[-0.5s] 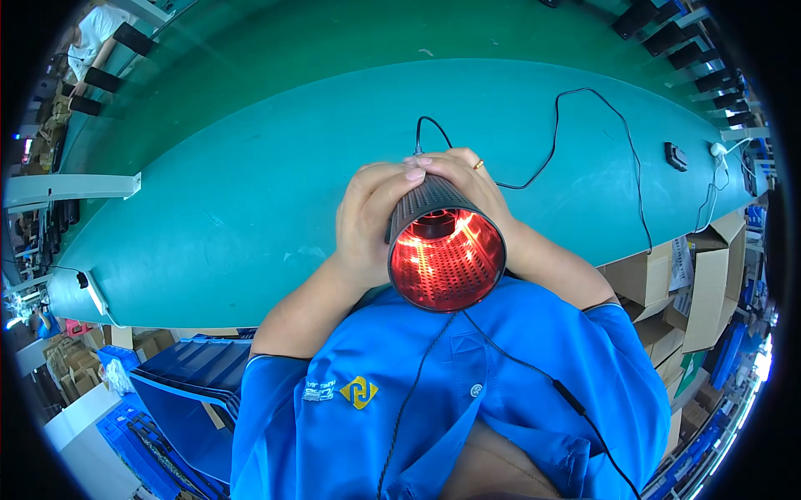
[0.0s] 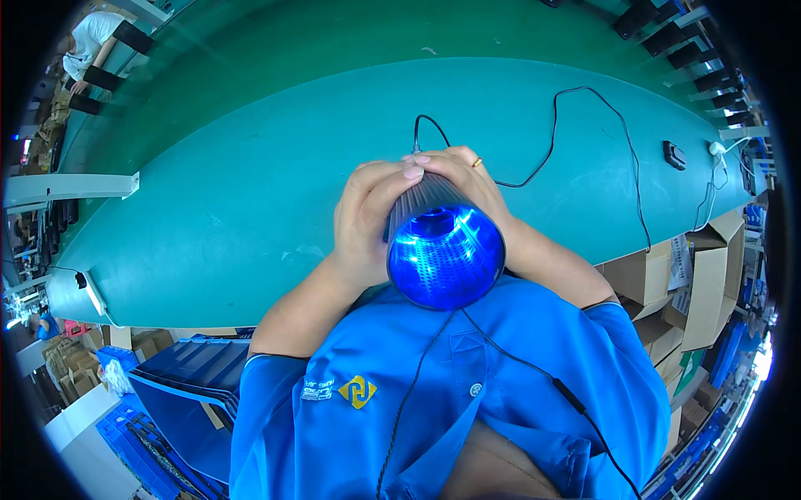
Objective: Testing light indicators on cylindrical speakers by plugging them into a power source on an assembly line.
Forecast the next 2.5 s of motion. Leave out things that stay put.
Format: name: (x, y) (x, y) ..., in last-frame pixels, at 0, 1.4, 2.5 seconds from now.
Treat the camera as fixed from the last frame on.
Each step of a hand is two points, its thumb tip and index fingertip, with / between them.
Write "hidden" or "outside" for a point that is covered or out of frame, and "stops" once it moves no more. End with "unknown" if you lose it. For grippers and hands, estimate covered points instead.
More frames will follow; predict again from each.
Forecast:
black perforated cylindrical speaker: (441, 239) (425, 271) (468, 282)
right hand: (415, 240)/(414, 161) (440, 214)/(426, 216) (443, 225)/(409, 190)

